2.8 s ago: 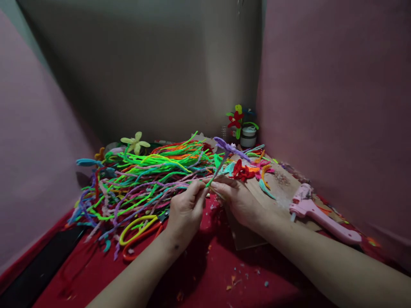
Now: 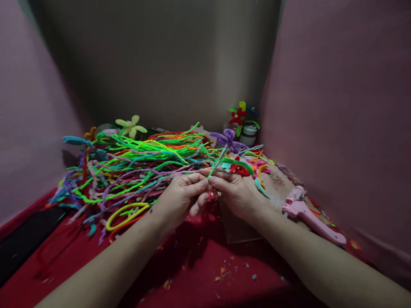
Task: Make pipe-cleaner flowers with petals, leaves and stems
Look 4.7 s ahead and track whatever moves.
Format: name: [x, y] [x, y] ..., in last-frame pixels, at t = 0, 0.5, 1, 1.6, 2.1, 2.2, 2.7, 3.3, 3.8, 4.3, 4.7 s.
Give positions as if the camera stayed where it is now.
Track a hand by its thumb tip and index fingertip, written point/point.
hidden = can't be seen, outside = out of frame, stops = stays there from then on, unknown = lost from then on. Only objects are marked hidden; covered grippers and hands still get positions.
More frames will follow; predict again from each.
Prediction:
purple pipe-cleaner flower with green leaf: [222, 155] [228, 160] [225, 156] [227, 157] [222, 158] [222, 158] [221, 157] [219, 155] [205, 163] [203, 165] [201, 161]
left hand: [210, 181]/[209, 192] [203, 188]/[208, 188] [212, 181]/[209, 193] [208, 185]/[208, 182] [209, 181]/[210, 188] [209, 181]/[210, 188] [210, 179]/[209, 190] [211, 176]/[203, 171] [211, 182]/[207, 187] [206, 183]/[205, 194] [211, 182]/[202, 184]
right hand: [210, 180]/[200, 172] [210, 180]/[204, 184] [209, 180]/[200, 174] [212, 179]/[211, 186] [211, 182]/[204, 183] [210, 183]/[201, 182] [210, 181]/[204, 184] [208, 178]/[222, 192] [201, 193]/[205, 203] [202, 206]/[201, 215] [201, 192]/[197, 202]

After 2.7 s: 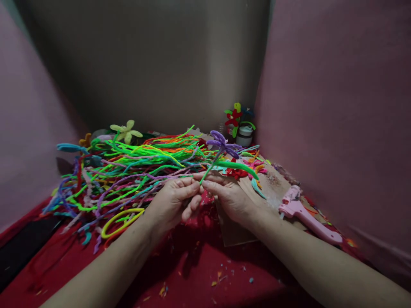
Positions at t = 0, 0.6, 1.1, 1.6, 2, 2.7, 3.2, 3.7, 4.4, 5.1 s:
purple pipe-cleaner flower with green leaf: [215, 160] [212, 159] [199, 167] [196, 169] [195, 165] [194, 169] [201, 176] [204, 174] [206, 182] [208, 183]
red and yellow handled scissors: [132, 222] [132, 222] [132, 222] [132, 222] [132, 222] [132, 222] [132, 222] [132, 222] [132, 222] [140, 219]
left hand: [204, 183]/[203, 194] [205, 179]/[197, 175] [205, 185]/[201, 191] [199, 187]/[199, 198] [205, 186]/[196, 188] [197, 183]/[201, 179] [207, 187]/[210, 184] [208, 183]/[202, 190] [208, 194]/[202, 196] [132, 225]/[141, 219]
right hand: [204, 184]/[198, 189] [201, 182]/[215, 196] [195, 197]/[199, 208] [196, 211]/[195, 220] [195, 197]/[192, 207] [206, 199]/[212, 223] [211, 203]/[211, 211] [208, 207]/[209, 216] [201, 208]/[201, 219] [207, 210]/[206, 220]

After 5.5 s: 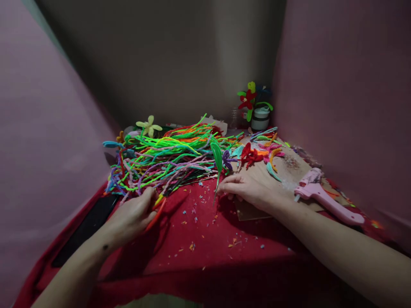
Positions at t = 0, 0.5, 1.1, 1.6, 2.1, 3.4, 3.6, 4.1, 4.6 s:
purple pipe-cleaner flower with green leaf: [221, 168] [220, 168] [218, 171] [216, 174] [217, 175] [218, 173] [219, 172] [219, 173] [213, 162]
red and yellow handled scissors: [160, 204] [189, 230] [196, 228] [195, 225] hidden [166, 204] stops
yellow-green tape roll: hidden hidden hidden hidden hidden [233, 182] [235, 179] [243, 186] hidden
left hand: [162, 210]/[155, 208] [191, 242]/[204, 243] [199, 241]/[214, 225] [204, 237]/[206, 232] unknown
right hand: [222, 189]/[220, 197] [221, 190]/[219, 197] [221, 191]/[222, 198] [225, 187]/[221, 194] [225, 182]/[220, 187] [224, 188]/[220, 180] [232, 183]/[227, 177] [237, 193]/[237, 188] [226, 193]/[223, 194]

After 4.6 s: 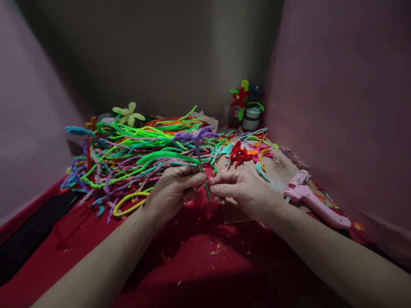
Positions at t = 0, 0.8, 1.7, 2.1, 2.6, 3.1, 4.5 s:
purple pipe-cleaner flower with green leaf: [199, 156] [197, 157] [194, 164] [196, 160] [239, 123] [252, 127] [243, 132]
left hand: [208, 177]/[200, 184] [208, 183]/[211, 182] [193, 168]/[196, 159] [197, 169]/[201, 171] [209, 175]/[206, 178] [212, 187]/[212, 194] [197, 178]/[198, 180]
right hand: [211, 193]/[208, 194] [209, 199]/[210, 201] [207, 199]/[212, 201] [208, 195]/[213, 199] [234, 152]/[236, 158] [252, 134]/[257, 132] [197, 196]/[193, 192]

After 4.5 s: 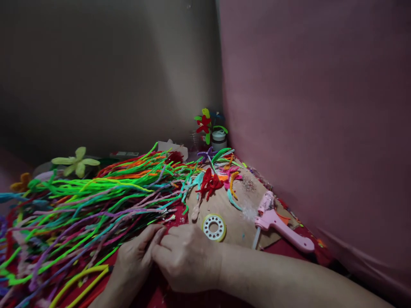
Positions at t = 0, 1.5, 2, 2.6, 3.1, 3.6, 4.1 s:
thin green-wrapped wire stem: hidden hidden hidden [172, 233] [173, 271] [173, 276] [173, 277]
left hand: [163, 234]/[166, 233] [135, 237]/[138, 242] [137, 236]/[136, 244] [165, 241]/[163, 251] [165, 224]/[168, 224] [169, 231]/[169, 232] [167, 236]/[167, 233]
right hand: [161, 263]/[158, 257] [165, 271]/[160, 276] [167, 268]/[161, 273] [171, 218]/[167, 224] [163, 235]/[165, 243] [160, 243]/[164, 250] [160, 246]/[162, 256]

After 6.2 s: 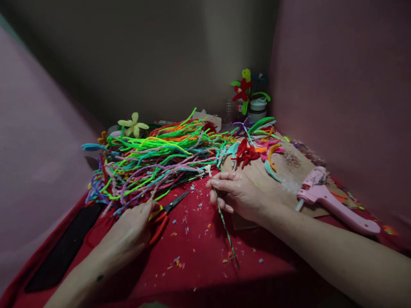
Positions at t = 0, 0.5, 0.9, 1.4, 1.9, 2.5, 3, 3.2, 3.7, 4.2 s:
red and yellow handled scissors: [162, 214] [173, 208] [181, 206] [179, 204] [175, 202] [173, 202] [174, 206] [173, 207] [173, 206] [174, 209]
thin green-wrapped wire stem: [222, 217] [221, 216] [214, 220] [217, 221] [219, 222] [235, 216] [254, 205] [254, 204] stops
left hand: [150, 225]/[162, 212] [161, 215]/[172, 196] [164, 211]/[176, 192] [161, 209]/[176, 189] [156, 210]/[173, 189] [154, 209]/[172, 192] [155, 211]/[173, 195] [156, 214]/[173, 197] [156, 213]/[174, 191] [154, 216]/[173, 196]
right hand: [209, 183]/[211, 189] [211, 183]/[212, 188] [209, 183]/[212, 189] [207, 187]/[212, 194] [207, 190]/[212, 194] [209, 191]/[213, 197] [215, 195]/[214, 201] [215, 195]/[217, 201] [217, 196]/[219, 200] [218, 200]/[223, 204]

